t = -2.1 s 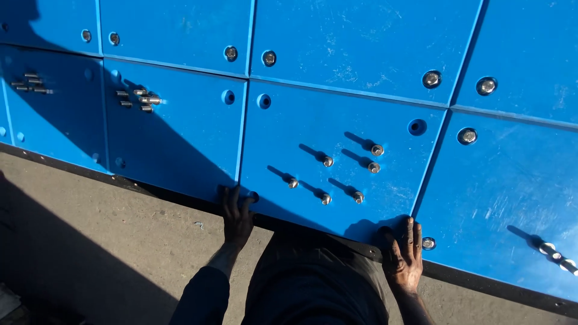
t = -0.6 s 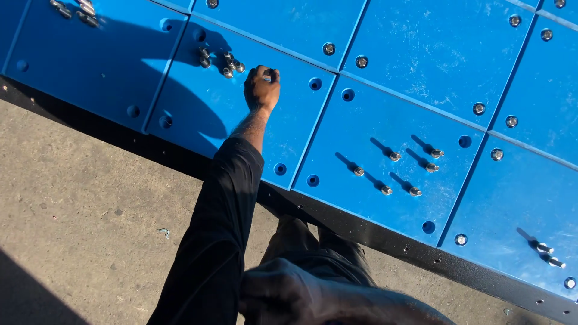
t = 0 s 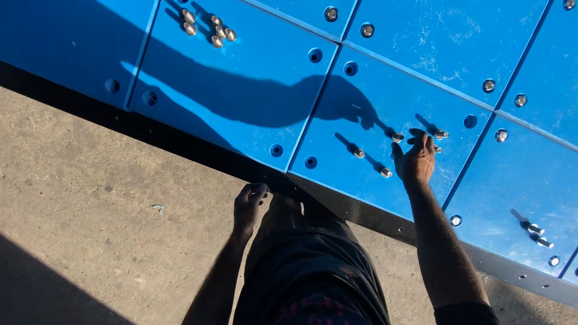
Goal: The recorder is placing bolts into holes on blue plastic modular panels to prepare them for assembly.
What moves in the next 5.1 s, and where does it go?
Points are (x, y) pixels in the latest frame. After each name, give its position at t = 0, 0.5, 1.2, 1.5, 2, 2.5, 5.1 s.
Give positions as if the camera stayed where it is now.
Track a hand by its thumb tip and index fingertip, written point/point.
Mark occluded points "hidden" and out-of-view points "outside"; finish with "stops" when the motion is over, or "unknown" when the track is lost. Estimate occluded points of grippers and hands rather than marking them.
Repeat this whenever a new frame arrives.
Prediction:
silver steel bolt: (397, 137) (375, 85) (348, 64) (349, 64) (348, 65) (350, 65) hidden
left hand: (264, 184)/(265, 184) (255, 233)/(256, 231) (265, 243)/(267, 242) (264, 245)/(265, 245) (260, 247)/(262, 246) (258, 242)/(261, 244) unknown
right hand: (393, 144)/(408, 133) (374, 85)/(381, 79) (355, 63)/(347, 59) (353, 66)/(355, 59) (348, 71)/(356, 53) (355, 77)/(350, 55) unknown

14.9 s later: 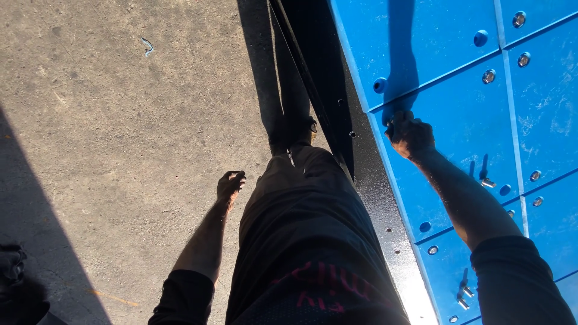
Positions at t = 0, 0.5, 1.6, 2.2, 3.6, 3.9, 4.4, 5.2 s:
silver steel bolt: (489, 183) (489, 183) (489, 183) (489, 183) (512, 194) (513, 191) (505, 190) (502, 189)
left hand: (243, 173)/(243, 173) (239, 178)/(238, 179) (245, 184)/(245, 185) (378, 141)/(371, 134) (400, 135)/(403, 124) (402, 169)/(405, 160) (356, 199)/(352, 194) (345, 197)/(337, 193)
right hand: (386, 130)/(399, 120) (388, 127)/(399, 122) (383, 128)/(398, 119) (407, 178)/(408, 186) (506, 194)/(522, 187) (503, 194)/(510, 186) (498, 189)/(501, 191) (498, 188)/(506, 188)

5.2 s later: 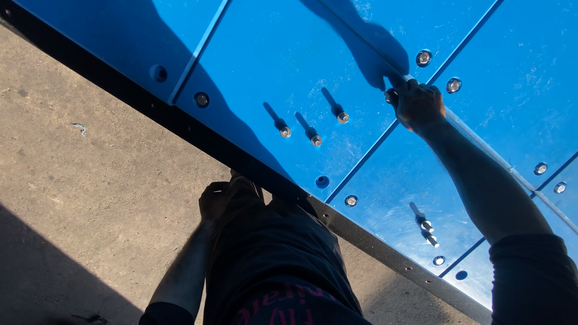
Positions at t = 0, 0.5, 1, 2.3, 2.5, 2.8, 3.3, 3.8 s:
silver steel bolt: (342, 117) (342, 117) (342, 117) (320, 187) (326, 182) (324, 182) stops
left hand: (231, 187)/(227, 186) (226, 194)/(225, 191) (223, 196)/(223, 195) (214, 228)/(215, 226) (212, 229)/(214, 226) (213, 228)/(215, 225) (216, 224)/(218, 222) (213, 235)/(214, 232)
right hand: (389, 97)/(403, 90) (390, 96)/(403, 92) (376, 101)/(388, 103) (317, 193)/(315, 185) (321, 187)/(326, 182) (320, 186)/(325, 181) (318, 184)/(326, 181) (314, 186)/(326, 182)

